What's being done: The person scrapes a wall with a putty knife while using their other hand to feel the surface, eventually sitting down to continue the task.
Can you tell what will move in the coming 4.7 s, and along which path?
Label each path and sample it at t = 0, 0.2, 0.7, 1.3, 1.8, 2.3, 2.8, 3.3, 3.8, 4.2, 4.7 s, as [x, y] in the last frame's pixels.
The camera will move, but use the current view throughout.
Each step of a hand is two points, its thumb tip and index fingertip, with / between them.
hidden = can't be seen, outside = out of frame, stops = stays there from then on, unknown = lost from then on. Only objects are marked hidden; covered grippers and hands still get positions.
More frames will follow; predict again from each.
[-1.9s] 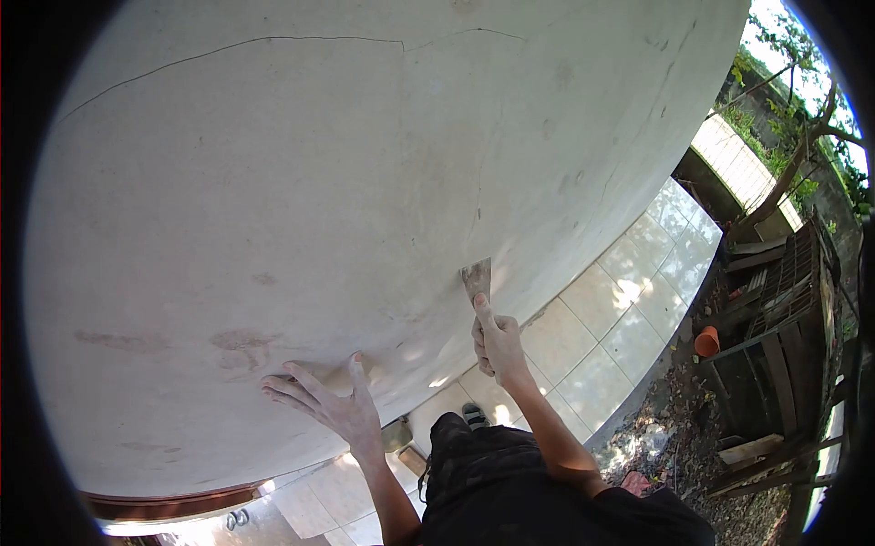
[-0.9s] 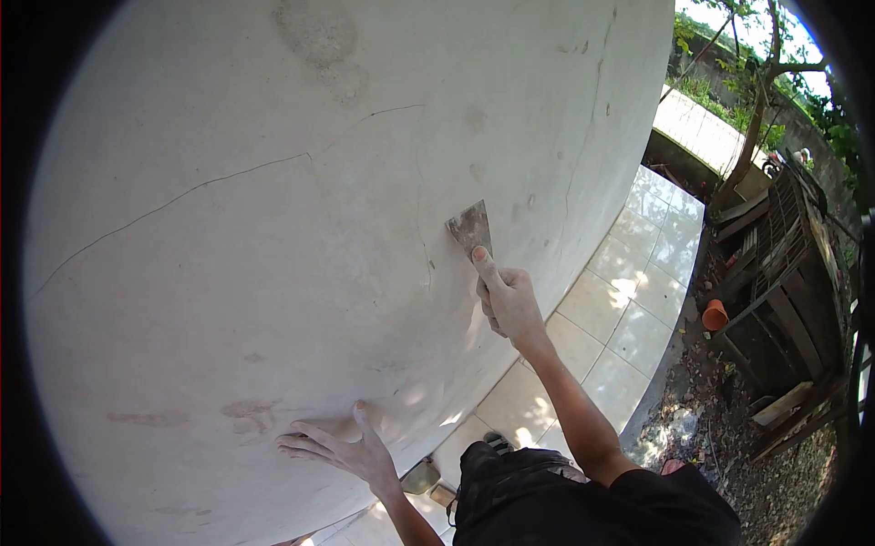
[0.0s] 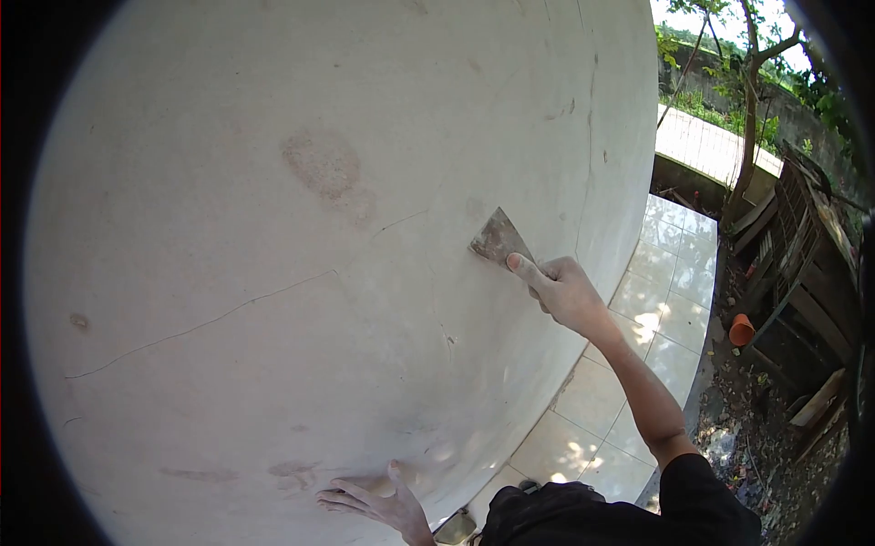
metal putty knife: [503, 246] [517, 270] [513, 271] [506, 275] [484, 341] [445, 403] [420, 434] [421, 454] [421, 452] [423, 444] [436, 440]
right hand: [514, 261]/[559, 301] [515, 284]/[567, 312] [514, 280]/[561, 311] [507, 290]/[553, 320] [487, 354]/[527, 376] [442, 419]/[473, 431] [417, 448]/[441, 465] [424, 467]/[447, 486] [420, 462]/[439, 484] [423, 453]/[436, 476] [436, 448]/[448, 472]

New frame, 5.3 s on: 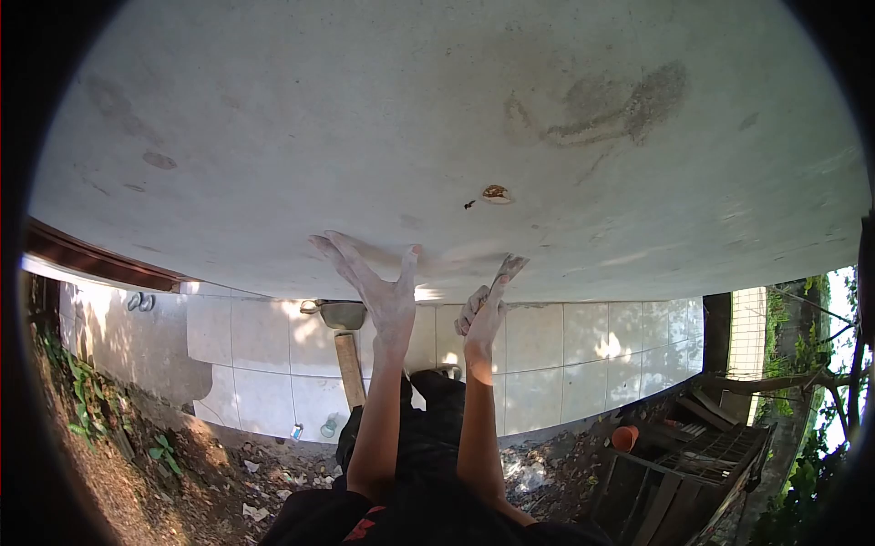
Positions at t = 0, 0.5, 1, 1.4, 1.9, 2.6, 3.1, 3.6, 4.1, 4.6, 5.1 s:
metal putty knife: [507, 272] [537, 270] [560, 263] [540, 274] [564, 253] [574, 242] [557, 251] [542, 274] [485, 280] [464, 285] [446, 289]
right hand: [507, 276]/[481, 309] [542, 274]/[520, 306] [555, 270]/[536, 302] [543, 280]/[530, 310] [560, 268]/[559, 279] [565, 258]/[564, 268] [575, 261]/[575, 270] [561, 282]/[563, 269] [552, 289]/[543, 269] [524, 290]/[518, 280] [476, 293]/[474, 283]

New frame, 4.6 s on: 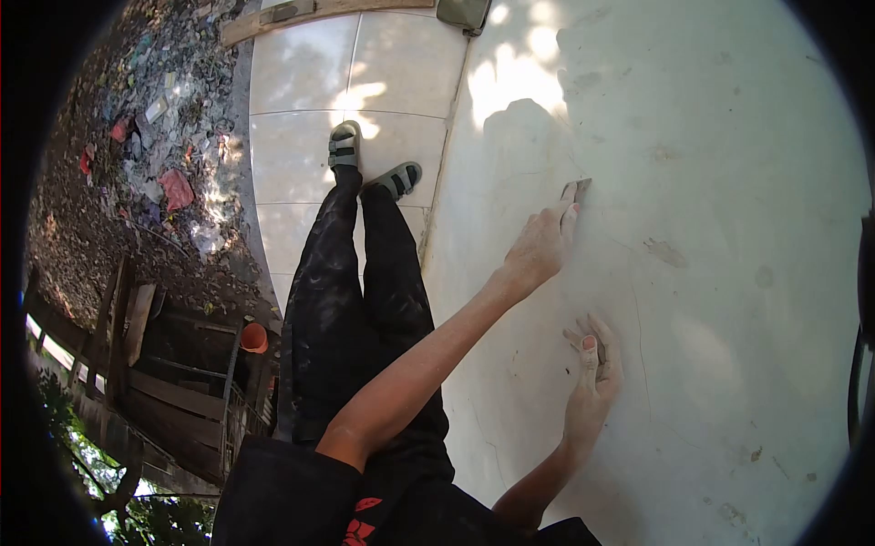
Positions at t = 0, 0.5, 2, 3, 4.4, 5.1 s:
metal putty knife: [573, 202] [554, 162] [523, 160] [501, 154] stops
left hand: [575, 209]/[568, 190] [554, 168]/[552, 171] [523, 166]/[520, 155] [498, 161]/[500, 157] stops
right hand: [591, 336]/[591, 316] [611, 247]/[605, 237] [531, 79]/[531, 78] [493, 69]/[497, 68] [496, 75]/[495, 70] [511, 70]/[515, 66]

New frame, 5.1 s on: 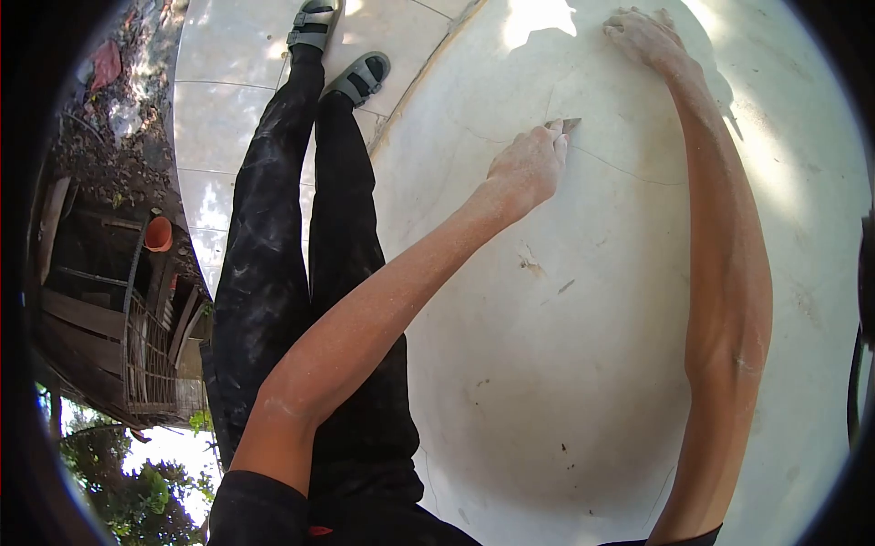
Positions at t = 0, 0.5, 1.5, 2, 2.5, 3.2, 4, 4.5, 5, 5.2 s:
metal putty knife: [561, 130] [541, 147] [536, 118] [532, 131] [526, 116] [539, 157] [548, 150] [538, 134] [551, 125] [529, 127]
left hand: [562, 144]/[550, 129] [541, 152]/[536, 155] [529, 123]/[522, 127] [530, 138]/[527, 136] [525, 122]/[521, 122] [538, 165]/[534, 165] [546, 155]/[540, 158] [538, 139]/[530, 145] [549, 130]/[544, 129] [527, 133]/[526, 135]
right hand: [609, 32]/[611, 27] [600, 27]/[604, 24] [576, 28]/[579, 34] [574, 24]/[570, 26] [573, 22]/[565, 17] [579, 31]/[575, 31] [601, 51]/[585, 35] [588, 49]/[581, 36] [587, 56]/[578, 40] [580, 58]/[577, 45]

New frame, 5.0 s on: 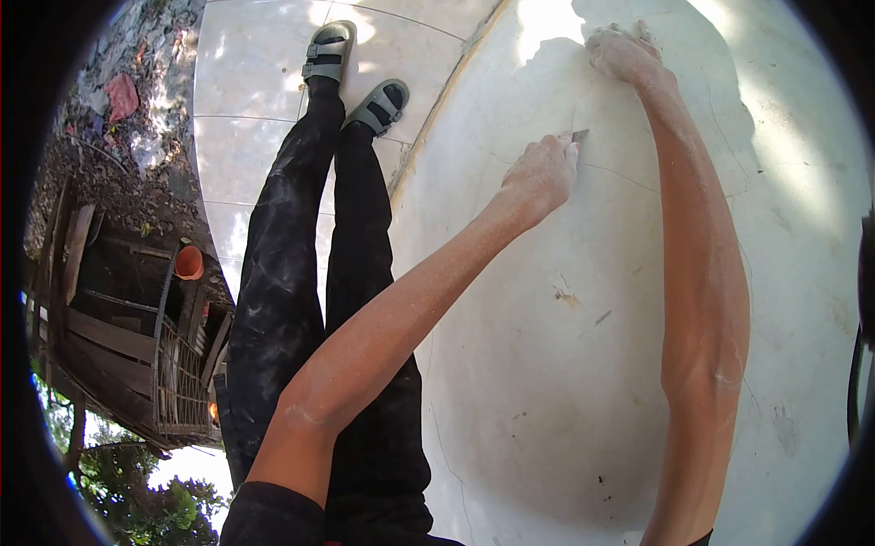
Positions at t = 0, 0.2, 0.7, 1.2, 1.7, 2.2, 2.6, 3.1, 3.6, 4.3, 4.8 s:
metal putty knife: [574, 139] [552, 144] [566, 177] [548, 180] [533, 196] [528, 199] [528, 182] [526, 177] [525, 170] [540, 206] [542, 206]
left hand: [573, 146]/[567, 144] [550, 151]/[549, 153] [564, 190]/[557, 188] [549, 194]/[542, 192] [533, 208]/[528, 205] [522, 208]/[518, 207] [526, 189]/[520, 192] [524, 183]/[518, 186] [523, 173]/[519, 173] [538, 217]/[531, 222] [536, 218]/[535, 213]
right hand: [602, 61]/[591, 45] [596, 64]/[591, 50] [584, 118]/[579, 101] [577, 115]/[573, 98] [553, 141]/[544, 124] [552, 136]/[547, 122] [548, 132]/[546, 118] [546, 129]/[544, 115] [539, 123]/[540, 112] stops

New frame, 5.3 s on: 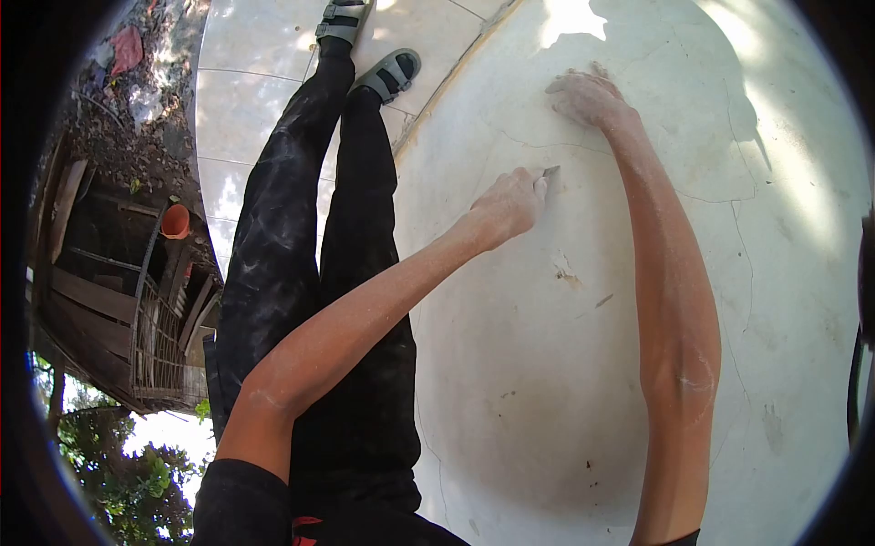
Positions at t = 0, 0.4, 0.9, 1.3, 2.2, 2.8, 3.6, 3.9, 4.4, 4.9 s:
metal putty knife: [545, 175] [536, 148] [539, 138] [553, 129] [577, 182] [570, 162] [551, 122] [559, 183] [551, 171] [541, 132]
left hand: [542, 179]/[532, 186] [536, 153]/[527, 162] [537, 144]/[533, 150] [551, 139]/[543, 146] [576, 194]/[565, 193] [571, 170]/[558, 168] [553, 126]/[545, 133] [554, 197]/[548, 174] [548, 186]/[539, 175] [542, 141]/[539, 126]
right hand: [558, 107]/[551, 92] [557, 107]/[550, 93] [554, 106]/[550, 93] [582, 100]/[577, 81] [580, 95]/[575, 73] [581, 95]/[576, 75] [577, 96]/[572, 76] [577, 95]/[573, 76] [575, 89]/[569, 76] [568, 86]/[563, 74]

